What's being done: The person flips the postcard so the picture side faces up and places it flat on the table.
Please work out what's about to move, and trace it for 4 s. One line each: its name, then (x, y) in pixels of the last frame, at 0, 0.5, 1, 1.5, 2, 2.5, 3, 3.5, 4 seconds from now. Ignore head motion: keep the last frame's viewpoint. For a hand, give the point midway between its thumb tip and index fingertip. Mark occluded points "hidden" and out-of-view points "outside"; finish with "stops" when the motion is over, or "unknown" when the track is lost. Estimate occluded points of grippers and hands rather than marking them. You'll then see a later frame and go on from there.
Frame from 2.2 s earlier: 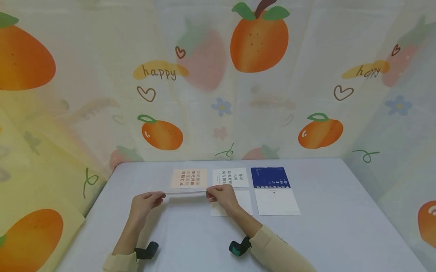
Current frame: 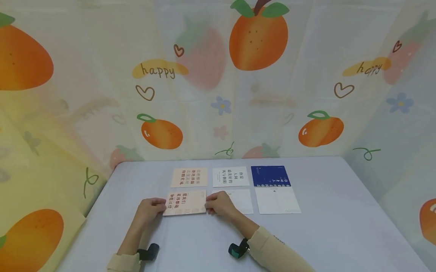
left hand: (162, 204) (160, 202) (176, 195) (198, 197) (206, 199) (210, 201) stops
right hand: (201, 203) (209, 200) (224, 196) (240, 193) (245, 196) stops

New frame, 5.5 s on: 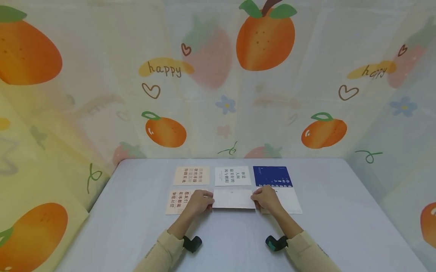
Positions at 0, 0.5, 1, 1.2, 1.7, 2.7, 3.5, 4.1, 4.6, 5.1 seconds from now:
red postcard with white back: (234, 199) (236, 198) (236, 193) (236, 192) (236, 189) (236, 188) (235, 194) (235, 198) stops
left hand: (210, 198) (209, 196) (210, 190) (210, 189) (211, 188) (210, 188) (210, 193) (211, 200) (210, 198) (232, 199)
right hand: (248, 197) (249, 193) (251, 188) (252, 186) (252, 183) (253, 184) (250, 189) (249, 195) (256, 195) (272, 194)

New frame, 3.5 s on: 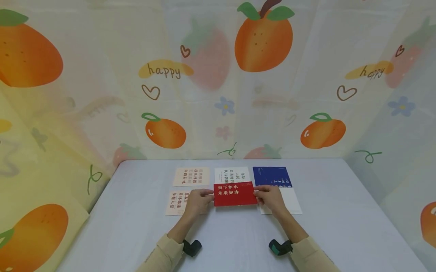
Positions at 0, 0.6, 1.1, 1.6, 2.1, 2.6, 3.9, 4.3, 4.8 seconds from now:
left hand: (210, 194) (211, 201) (210, 199) (232, 200) (250, 200) (259, 204) (259, 201) (258, 200) (255, 191)
right hand: (250, 190) (249, 195) (256, 195) (272, 195) (293, 194) (293, 194) (295, 198) (297, 196) (296, 190)

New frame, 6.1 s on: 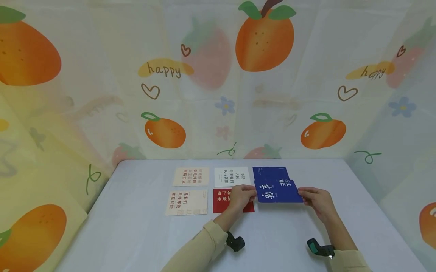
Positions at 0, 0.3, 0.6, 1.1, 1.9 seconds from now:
blue postcard with large calligraphy and white back: (279, 191) (278, 193) (278, 196) (280, 201) (280, 203)
left hand: (252, 189) (252, 191) (254, 196) (255, 201) (255, 201)
right hand: (293, 190) (293, 192) (294, 194) (295, 200) (294, 202)

